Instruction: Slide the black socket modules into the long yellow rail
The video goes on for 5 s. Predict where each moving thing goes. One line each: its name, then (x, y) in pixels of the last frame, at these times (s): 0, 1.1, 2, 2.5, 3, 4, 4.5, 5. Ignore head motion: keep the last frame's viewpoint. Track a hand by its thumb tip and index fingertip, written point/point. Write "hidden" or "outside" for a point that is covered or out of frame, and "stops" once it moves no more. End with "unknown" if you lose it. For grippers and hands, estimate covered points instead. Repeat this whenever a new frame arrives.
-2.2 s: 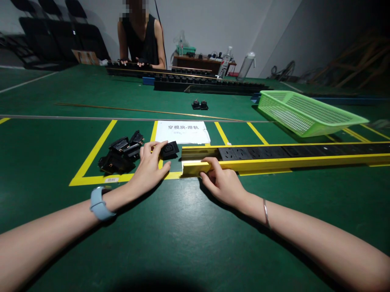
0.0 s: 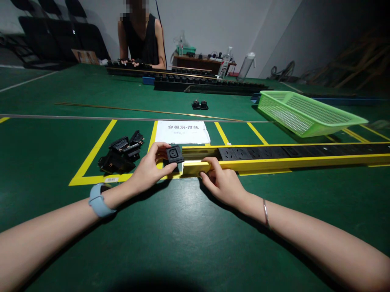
black IEC socket module: (174, 154) (176, 157) (177, 156) (179, 156) (185, 156) (202, 157) (214, 156) (215, 156)
left hand: (175, 164)/(170, 149) (176, 167)/(174, 150) (177, 168)/(174, 149) (178, 167)/(173, 148) (180, 172)/(176, 151) (194, 182)/(195, 156) (204, 173)/(206, 157) (207, 169)/(209, 157)
right hand: (203, 174)/(202, 162) (203, 174)/(203, 162) (202, 175)/(203, 162) (203, 174)/(202, 160) (198, 190)/(193, 168) (195, 191)/(196, 192) stops

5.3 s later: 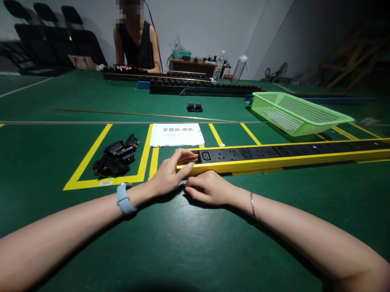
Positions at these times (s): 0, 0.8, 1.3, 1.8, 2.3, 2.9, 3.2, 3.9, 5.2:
long yellow rail: (284, 157) (284, 157) (284, 157) (284, 157) (284, 157) (284, 157) (284, 157) (284, 157) (277, 154)
black three-pin socket module: (124, 154) (124, 154) (134, 157) (137, 155) (146, 154) (159, 151) (164, 150) (166, 153) (168, 156)
left hand: (192, 165)/(194, 158) (179, 159)/(169, 144) (177, 160)/(176, 149) (178, 162)/(174, 149) (179, 161)/(174, 148) (173, 152)/(175, 152) (169, 151)/(167, 145) (166, 147)/(163, 144) (170, 148)/(165, 144)
right hand: (187, 190)/(190, 193) (187, 190)/(189, 193) (187, 189)/(189, 193) (187, 190)/(190, 193) (187, 189)/(190, 193) (187, 189)/(189, 192) (187, 189)/(189, 192) (188, 186)/(190, 189) (190, 176)/(190, 178)

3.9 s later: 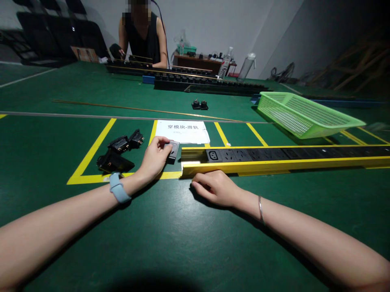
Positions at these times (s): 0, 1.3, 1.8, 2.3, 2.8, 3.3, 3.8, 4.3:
black three-pin socket module: (172, 151) (174, 154) (173, 152) (174, 152) (174, 152) (175, 153) (181, 152) (184, 152)
left hand: (172, 145)/(169, 141) (177, 145)/(171, 141) (176, 144)/(172, 144) (176, 144)/(172, 144) (177, 144)/(172, 144) (178, 145)/(175, 144) (172, 144)/(178, 140) (177, 148)/(178, 136)
right hand: (194, 185)/(195, 189) (196, 176)/(195, 177) stops

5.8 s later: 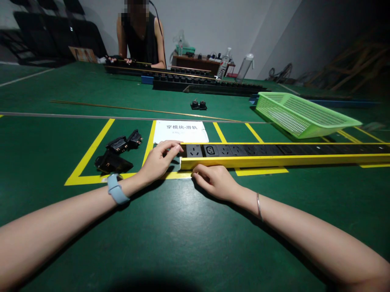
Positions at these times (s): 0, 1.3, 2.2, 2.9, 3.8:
long yellow rail: (285, 156) (344, 167) (360, 202) (280, 189) (247, 167)
black IEC socket module: (210, 150) (211, 151) (152, 166) (78, 165) hidden
black three-pin socket module: (194, 151) (198, 153) (136, 170) (52, 168) hidden
left hand: (180, 147)/(183, 152) (195, 164)/(187, 164) (125, 186)/(122, 181) (49, 176)/(59, 173) unknown
right hand: (195, 176)/(194, 177) (195, 179)/(194, 178) (266, 183)/(262, 181) (205, 171)/(195, 171) (195, 164)/(199, 167)

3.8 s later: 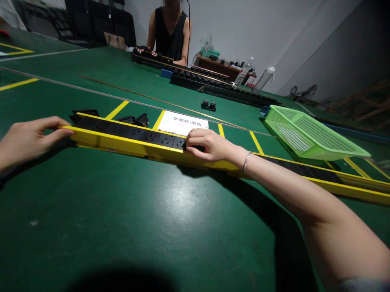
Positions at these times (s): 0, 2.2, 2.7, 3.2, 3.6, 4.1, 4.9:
long yellow rail: (235, 163) (236, 162) (235, 163) (245, 164) (281, 174) (292, 173) (291, 172)
black IEC socket module: hidden hidden hidden hidden (172, 138) (180, 140) (198, 144)
right hand: (188, 149)/(192, 154) (243, 161)/(244, 166) (255, 164)/(254, 168) (235, 180)/(227, 176) (151, 167)/(151, 164) (168, 155)/(173, 153) (172, 156)/(174, 155)

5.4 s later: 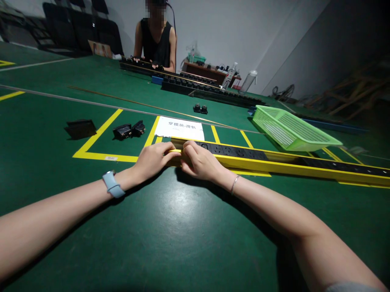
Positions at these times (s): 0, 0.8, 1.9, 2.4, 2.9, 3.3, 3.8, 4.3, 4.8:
long yellow rail: (277, 163) (279, 163) (279, 164) (279, 164) (285, 165) (291, 168) (287, 169) (290, 169) (274, 161)
black IEC socket module: (205, 147) (225, 149) hidden hidden hidden (252, 154) stops
black socket module: (81, 129) (81, 129) (81, 129) (81, 129) (81, 129) (81, 129) (95, 126) (111, 119) hidden
left hand: (179, 154)/(173, 155) (180, 154)/(174, 155) (180, 154)/(174, 155) (180, 154)/(174, 155) (175, 152)/(174, 150) (114, 124)/(118, 119) (101, 127)/(99, 120) (121, 116)/(120, 116) (137, 129)/(137, 130)
right hand: (183, 161)/(184, 159) (207, 163)/(206, 161) (231, 164)/(232, 163) (235, 164)/(236, 164) (226, 163)/(225, 157) (189, 164)/(186, 150) (184, 164)/(180, 149) (183, 162)/(180, 150) (183, 160)/(179, 149)

